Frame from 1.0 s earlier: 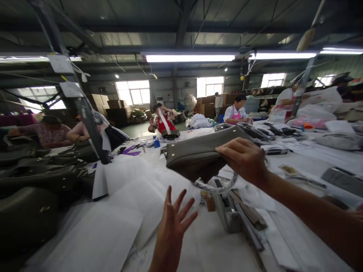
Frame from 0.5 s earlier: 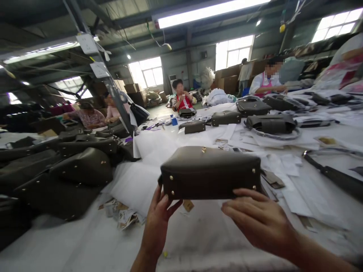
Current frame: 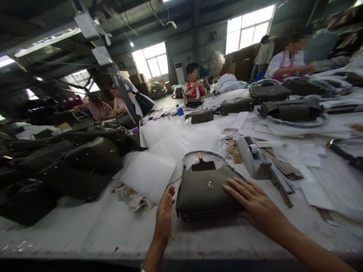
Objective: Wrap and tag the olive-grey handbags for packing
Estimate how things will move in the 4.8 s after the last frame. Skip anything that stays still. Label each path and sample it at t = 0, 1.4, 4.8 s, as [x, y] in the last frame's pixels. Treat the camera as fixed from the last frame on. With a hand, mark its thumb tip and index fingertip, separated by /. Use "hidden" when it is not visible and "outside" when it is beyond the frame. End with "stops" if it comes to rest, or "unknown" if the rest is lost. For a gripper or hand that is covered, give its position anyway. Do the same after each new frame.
olive-grey handbag with wrapped handle: [209, 191] [224, 210] hidden
left hand: [170, 194]/[173, 186] [207, 228]/[221, 217] unknown
right hand: [238, 204]/[226, 186] [253, 220]/[229, 211] unknown

